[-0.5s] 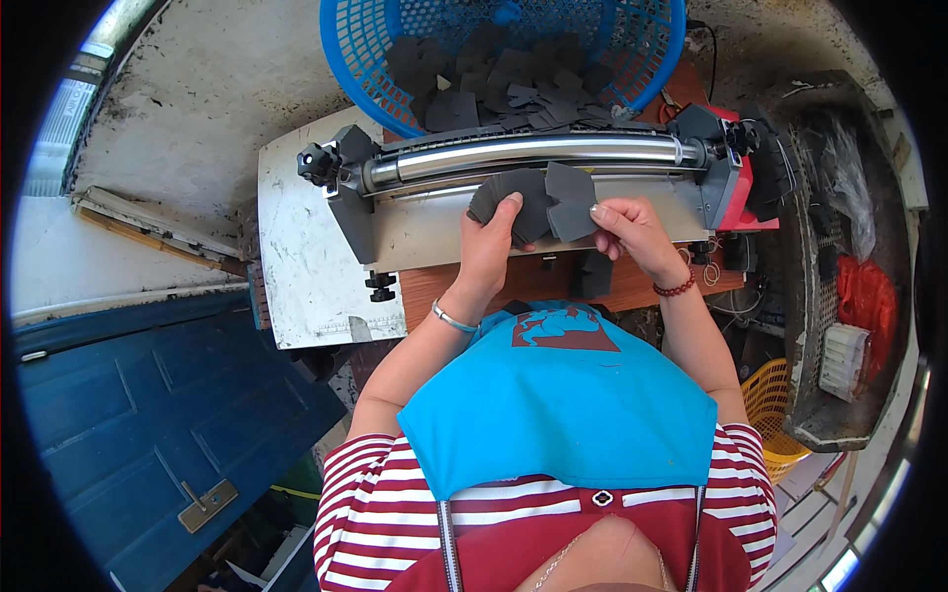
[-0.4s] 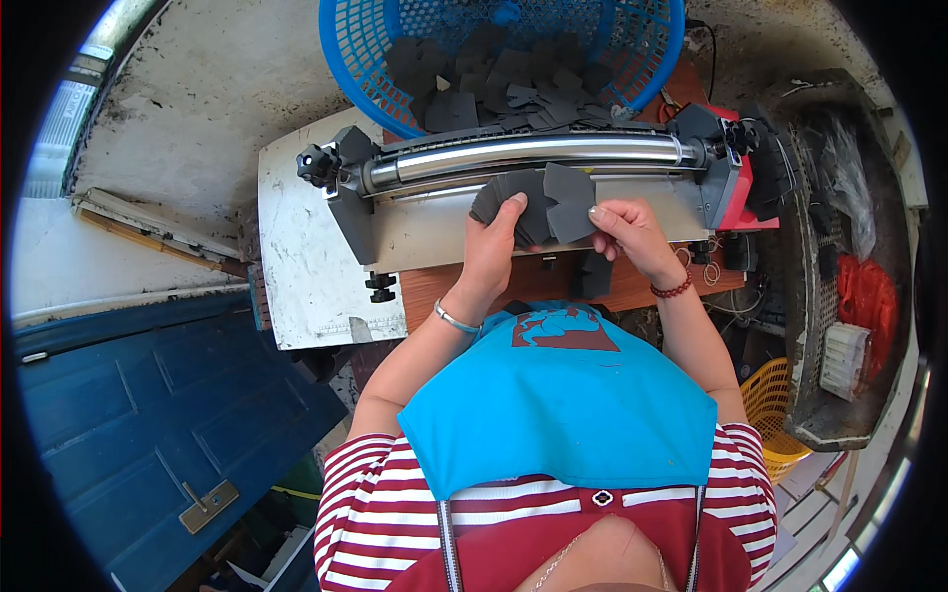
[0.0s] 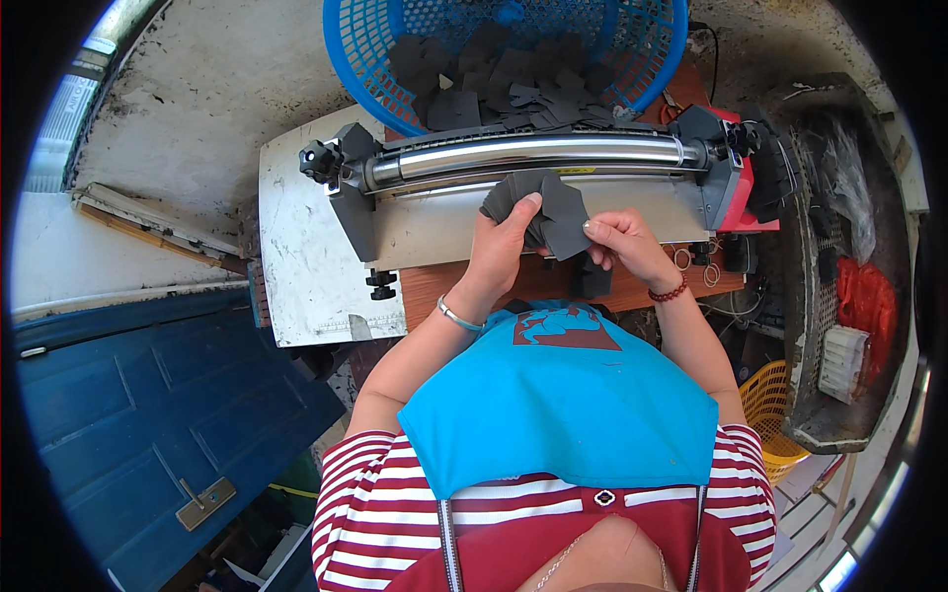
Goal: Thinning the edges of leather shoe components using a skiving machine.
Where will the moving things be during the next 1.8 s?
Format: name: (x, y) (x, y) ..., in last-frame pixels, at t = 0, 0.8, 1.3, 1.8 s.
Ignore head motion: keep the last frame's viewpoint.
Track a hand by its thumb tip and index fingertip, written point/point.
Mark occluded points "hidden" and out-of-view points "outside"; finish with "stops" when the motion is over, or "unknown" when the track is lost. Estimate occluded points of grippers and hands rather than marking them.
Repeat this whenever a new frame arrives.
stack of dark grey leather pieces: (518, 201) (512, 201) (495, 198) (508, 202)
notched dark grey leather piece: (564, 221) (561, 232) (585, 212) (567, 112)
notched dark grey leather piece: hidden hidden (544, 222) (584, 205)
left hand: (532, 195)/(544, 190) (527, 195)/(534, 189) (509, 193)/(515, 187) (515, 194)/(520, 188)
right hand: (589, 221)/(590, 250) (584, 234)/(591, 258) (597, 213)/(607, 238) (594, 198)/(609, 224)

